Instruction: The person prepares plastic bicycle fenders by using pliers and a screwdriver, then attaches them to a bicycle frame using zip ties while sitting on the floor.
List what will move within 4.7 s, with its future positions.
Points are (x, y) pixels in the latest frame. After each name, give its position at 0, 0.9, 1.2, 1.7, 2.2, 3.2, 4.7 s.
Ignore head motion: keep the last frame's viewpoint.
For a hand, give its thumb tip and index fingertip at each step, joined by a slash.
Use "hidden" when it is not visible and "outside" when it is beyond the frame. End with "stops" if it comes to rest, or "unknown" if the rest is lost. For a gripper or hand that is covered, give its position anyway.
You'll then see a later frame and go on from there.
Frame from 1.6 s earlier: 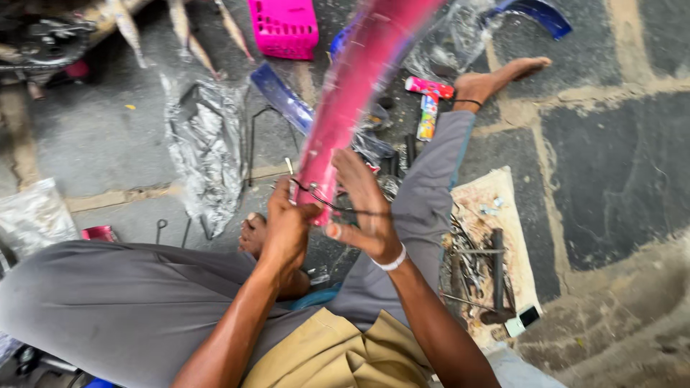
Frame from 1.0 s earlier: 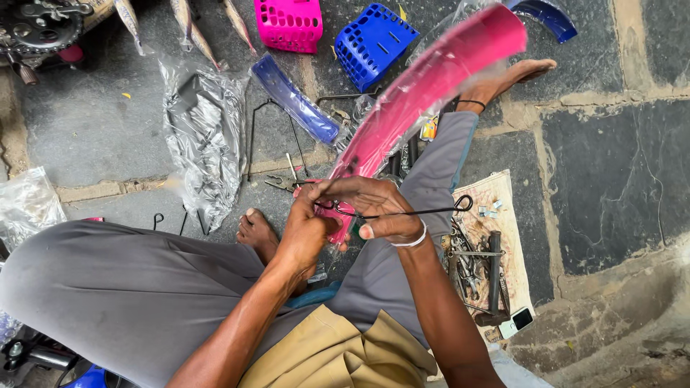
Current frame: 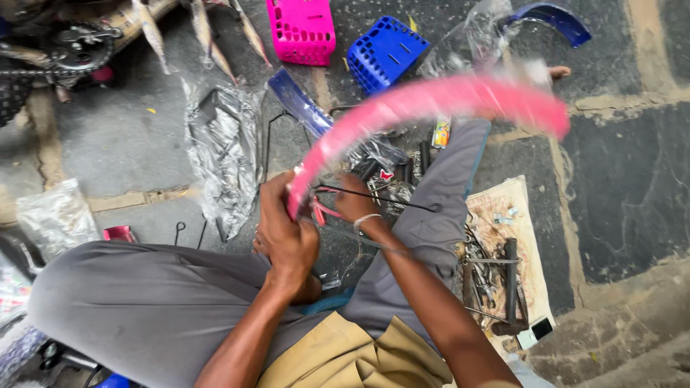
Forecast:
pink plastic fender with wire stay: (415, 100) (375, 86) (351, 123) (411, 173) (469, 187) (465, 197) (381, 97)
pink-handled pliers: (320, 209) (468, 173) (420, 228) (416, 225) (456, 220) (466, 225) (382, 181)
left hand: (305, 205)/(290, 179) (282, 202)/(270, 160) (268, 205)/(266, 163) (304, 226)/(310, 197) (359, 217)/(347, 178) (334, 186)/(331, 185) (340, 218)/(325, 177)
right hand: (326, 200)/(337, 175) (473, 185)/(471, 172) (417, 264)/(411, 250) (414, 243)/(411, 226) (441, 222)/(451, 217) (448, 225)/(451, 215) (426, 196)/(427, 171)

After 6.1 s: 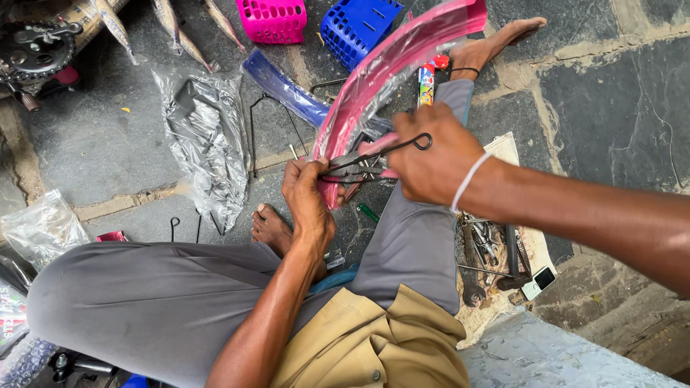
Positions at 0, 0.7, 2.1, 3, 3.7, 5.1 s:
pink plastic fender with wire stay: (372, 75) (377, 69) (380, 78) (388, 82) outside outside
pink-handled pliers: (364, 160) (349, 161) (347, 165) (365, 162) (321, 188) hidden
left hand: (318, 160)/(317, 167) (316, 153)/(321, 157) (319, 156)/(323, 158) (322, 155)/(318, 164) outside outside
right hand: (404, 178)/(421, 160) (394, 142)/(396, 123) (399, 139)/(396, 119) (415, 161)/(416, 140) (319, 203)/(329, 201) (328, 199)/(327, 194)

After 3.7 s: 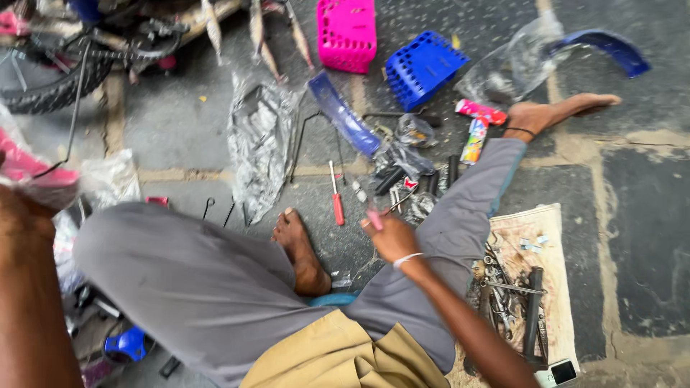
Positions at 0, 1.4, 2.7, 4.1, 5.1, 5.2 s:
pink plastic fender with wire stay: (27, 167) outside hidden hidden hidden hidden
pink-handled pliers: (370, 210) hidden (354, 223) stops
blue plastic fender in clear wrap: (602, 42) (602, 42) (602, 42) (554, 52) (536, 54) (540, 74)
left hand: (14, 167)/(33, 160) outside (293, 3)/(302, 4) unknown
right hand: (362, 223)/(372, 224) (370, 221)/(370, 215) (364, 209)/(369, 204) (589, 103)/(598, 100) (446, 186)/(432, 179) (450, 188)/(433, 172)

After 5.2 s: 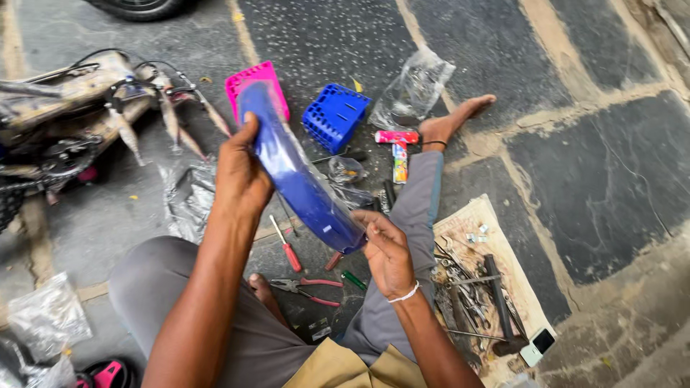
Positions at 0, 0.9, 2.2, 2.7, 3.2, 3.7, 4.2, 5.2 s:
blue plastic fender in clear wrap: (293, 178) (281, 186) (290, 161) (285, 159) (330, 187) (347, 198) (353, 208) (304, 176)
brown-handled flat screwdriver: (334, 259) (334, 259) (334, 259) (359, 238) (397, 207) (408, 215) (412, 217) (350, 258)
left hand: (252, 113)/(266, 110) (240, 122)/(253, 117) (290, 132)/(298, 147) (277, 130)/(298, 142) (321, 141)/(343, 161) (351, 158)/(366, 181) (355, 159)/(369, 184) (269, 133)/(296, 161)
right hand: (377, 228)/(359, 218) (383, 224)/(356, 203) (363, 199)/(365, 202) (378, 242)/(373, 240) (438, 231)/(419, 215) (448, 244)/(426, 215) (449, 248)/(432, 208) (322, 312)/(319, 296)

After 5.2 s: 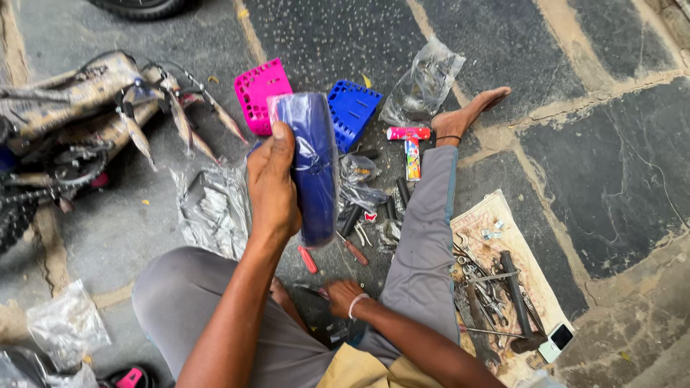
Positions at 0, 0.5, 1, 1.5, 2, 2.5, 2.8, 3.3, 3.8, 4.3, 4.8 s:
pink-handled pliers: (315, 290) (417, 198) (414, 194) (470, 168) (418, 230) (426, 221) (426, 226) (440, 232) (643, 205) (587, 216) (531, 217)
blue plastic fender in clear wrap: (313, 167) (345, 166) (356, 172) (353, 183) (370, 264) (374, 287) (376, 291) (376, 284) (394, 173) (401, 197) (416, 205)
left hand: (276, 126)/(303, 154) (315, 134)/(327, 175) (332, 143)/(340, 185) (323, 144)/(340, 181) (346, 189)/(374, 214) (355, 214)/(378, 233) (364, 230)/(382, 245) (394, 276)/(387, 260) (404, 213)/(391, 173) (402, 228)/(381, 208) (401, 229)/(393, 209)
right hand: (332, 304)/(328, 288) (463, 220)/(440, 202) (489, 198)/(461, 187) (472, 204)/(462, 188) (405, 264)/(405, 265) (390, 231)/(373, 222) (387, 244)/(371, 230) (415, 238)/(399, 245) (582, 205)/(564, 179) (591, 197)/(586, 169) (576, 209)/(604, 165)

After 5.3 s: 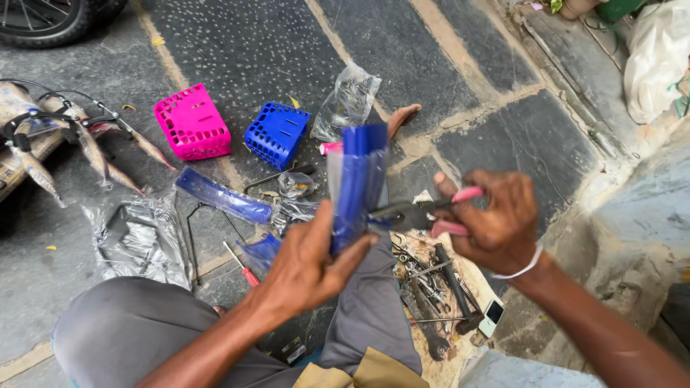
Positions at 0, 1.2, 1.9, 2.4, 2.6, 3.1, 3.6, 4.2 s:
pink-handled pliers: (429, 213) (349, 175) (355, 172) (328, 199) (279, 277) (277, 294) stops
blue plastic fender in clear wrap: (347, 205) (301, 235) (304, 221) (252, 218) (197, 183) (238, 196) (266, 186) (277, 168)
green-handled screwdriver: (337, 270) (337, 270) (337, 270) (337, 270) (337, 270) (333, 257) (325, 236) (330, 259)
left hand: (367, 241)/(350, 211) (286, 258)/(303, 263) (283, 262)/(287, 255) (261, 278)/(254, 255) (229, 262)/(215, 238) (258, 266)/(247, 229) (280, 260)/(271, 217) (287, 252)/(280, 223)
right hand: (429, 216)/(439, 179) (370, 204)/(360, 199) (369, 202)/(360, 190) (333, 222)/(325, 210) (282, 303)/(282, 296) (325, 289)/(339, 277) (322, 236)/(340, 215) (332, 267)/(349, 245)

